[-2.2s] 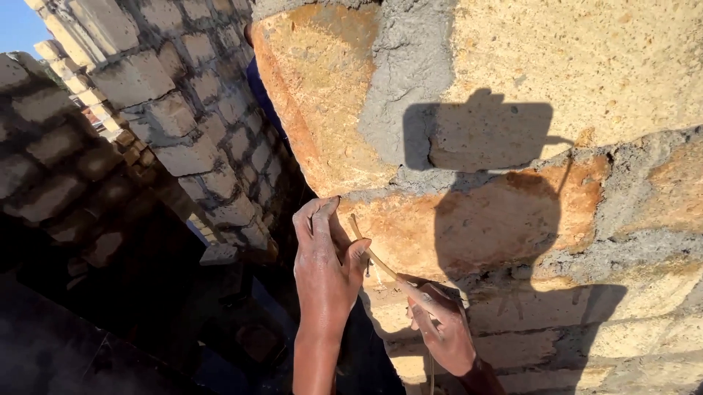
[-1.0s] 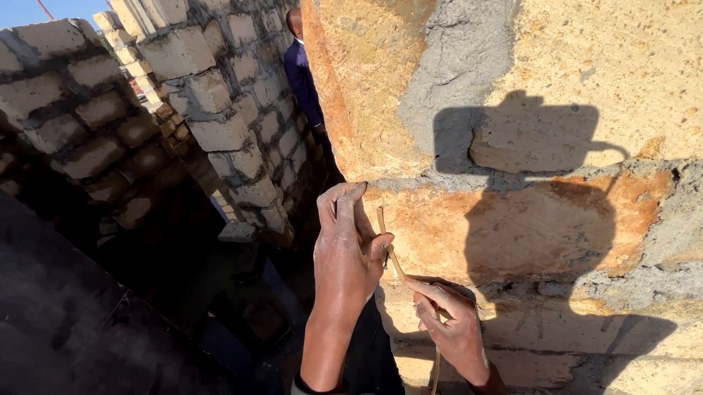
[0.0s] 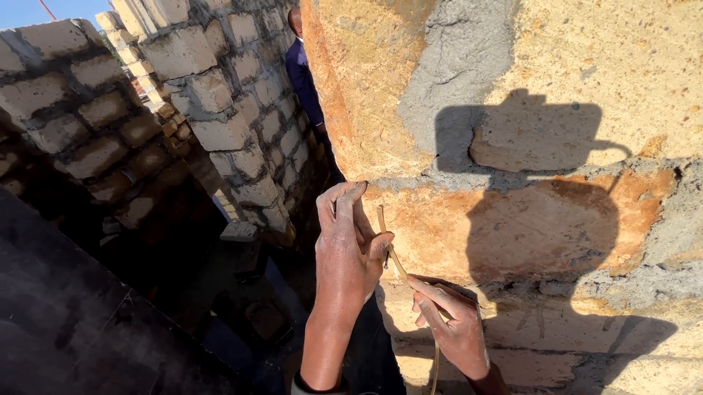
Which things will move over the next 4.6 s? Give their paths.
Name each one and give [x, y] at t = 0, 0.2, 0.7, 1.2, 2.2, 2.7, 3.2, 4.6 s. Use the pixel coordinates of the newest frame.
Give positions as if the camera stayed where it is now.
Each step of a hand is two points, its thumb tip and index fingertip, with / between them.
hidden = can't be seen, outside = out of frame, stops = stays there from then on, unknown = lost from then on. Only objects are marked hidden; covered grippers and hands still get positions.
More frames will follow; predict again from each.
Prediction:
thin translucent yellowish water-level hose: [398, 266] [398, 265] [398, 266] [399, 268] [397, 279] hidden hidden [376, 321]
left hand: [393, 230]/[364, 186] [393, 231]/[364, 187] [395, 229]/[365, 187] [394, 231]/[365, 188] [382, 235]/[358, 191] [347, 240]/[339, 210] [372, 228]/[369, 224] [366, 243]/[346, 196]
right hand: [421, 298]/[409, 279] [421, 298]/[409, 278] [421, 299]/[409, 279] [420, 300]/[411, 278] [419, 296]/[413, 275] [421, 281]/[429, 261] [414, 287]/[416, 270] [368, 223]/[366, 216]

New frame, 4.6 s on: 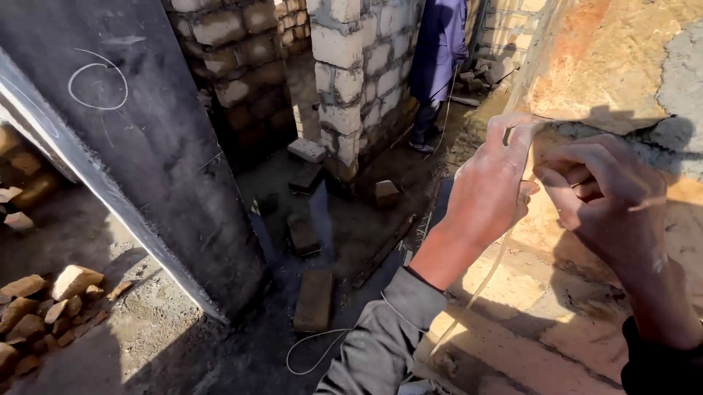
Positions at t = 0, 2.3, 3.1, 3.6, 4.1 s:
thin translucent yellowish water-level hose: [494, 267] [524, 292] [526, 230] [521, 227] [517, 224]
left hand: [516, 190]/[534, 130] [515, 318]/[521, 319] [491, 269]/[505, 286] unknown
right hand: [547, 167]/[551, 158] [617, 202]/[615, 202] [576, 204]/[599, 177] [571, 205]/[589, 191] [554, 183]/[572, 173]

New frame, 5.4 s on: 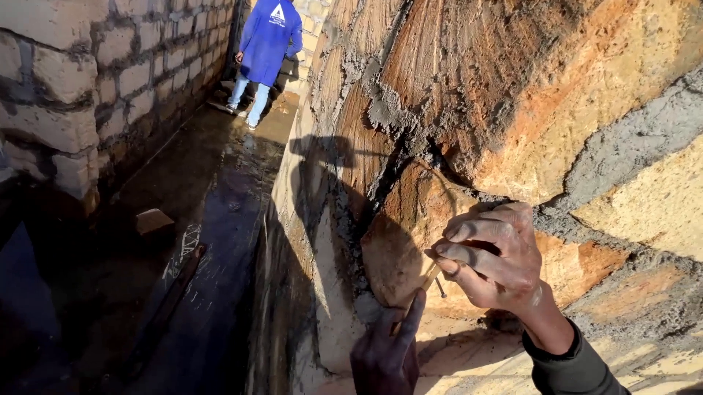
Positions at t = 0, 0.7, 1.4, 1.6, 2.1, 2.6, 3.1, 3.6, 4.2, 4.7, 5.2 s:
thin translucent yellowish water-level hose: [427, 280] [437, 276] [435, 271] [434, 273] [434, 272] [434, 273] [429, 281] [436, 272] [440, 273] [444, 268] [436, 276]
right hand: [451, 264]/[440, 252] [450, 259]/[434, 264] [452, 262]/[447, 253] [450, 262]/[447, 254] [452, 259]/[446, 251] [453, 255]/[446, 249] [438, 264]/[437, 256] [451, 253]/[447, 250] [454, 256]/[454, 248] [460, 244]/[463, 243] [436, 263]/[440, 252]

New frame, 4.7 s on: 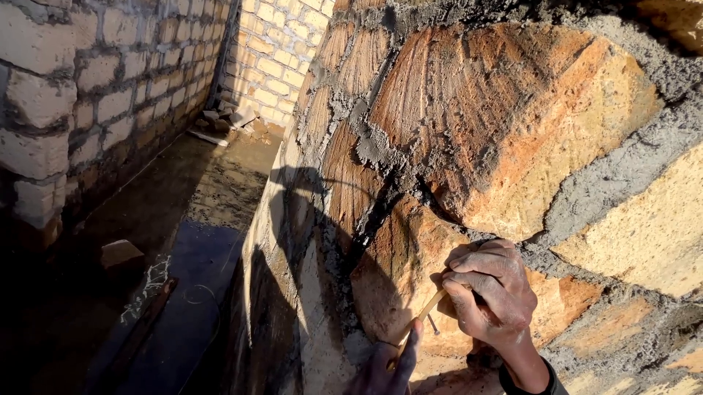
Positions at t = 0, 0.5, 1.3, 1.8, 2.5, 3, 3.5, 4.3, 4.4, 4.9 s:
thin translucent yellowish water-level hose: [432, 304] [424, 313] [423, 314] [421, 319] [421, 318] [419, 316] [421, 311] [418, 311] [417, 315] [427, 301]
left hand: [397, 359]/[416, 323] [387, 362]/[416, 324] [392, 366]/[415, 328] [396, 364]/[415, 329] [398, 365]/[412, 331] [388, 372]/[413, 332] [380, 363]/[408, 330] [393, 355]/[379, 335] [400, 356]/[383, 334] [413, 348]/[410, 339]
right hand: [447, 279]/[450, 279] [425, 300]/[428, 288] [434, 299]/[421, 300] [424, 311]/[423, 303] [428, 307]/[425, 307] [420, 303]/[423, 292] [426, 294]/[438, 282] [423, 282]/[453, 265] [421, 283]/[451, 265] [421, 315]/[436, 278]

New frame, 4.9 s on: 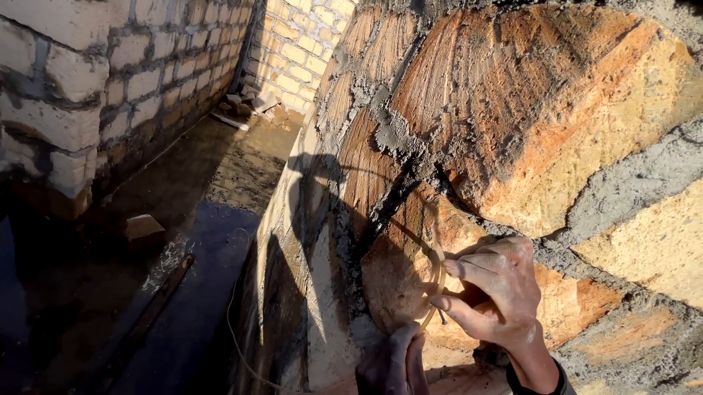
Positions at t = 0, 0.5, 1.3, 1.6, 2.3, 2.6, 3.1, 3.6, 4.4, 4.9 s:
thin translucent yellowish water-level hose: [439, 289] [459, 291] [437, 297] [438, 296] [441, 291] [442, 290] [445, 288] [437, 293] [442, 288] [445, 287]
left hand: [421, 333]/[420, 325] [430, 325]/[427, 316] [408, 332]/[429, 307] [407, 331]/[429, 306] [411, 330]/[429, 306] [401, 333]/[426, 309] [412, 336]/[423, 310] [402, 334]/[427, 309] [405, 333]/[428, 306] [407, 333]/[428, 306]
right hand: [433, 300]/[450, 266] [444, 295]/[468, 258] [448, 273]/[443, 263] [448, 273]/[442, 263] [456, 273]/[457, 260] [459, 266]/[462, 256] [477, 263]/[476, 254] [440, 275]/[447, 265] [459, 270]/[460, 259] [464, 266]/[469, 256]

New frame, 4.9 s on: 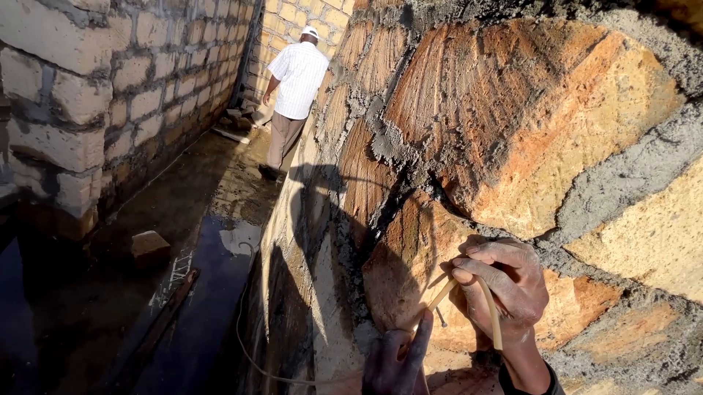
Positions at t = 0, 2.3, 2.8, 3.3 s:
thin translucent yellowish water-level hose: [444, 293] [467, 314] [438, 317] [413, 319]
right hand: [461, 272]/[465, 261] [461, 301]/[478, 285] [494, 304]/[467, 286] [507, 296]/[481, 293]

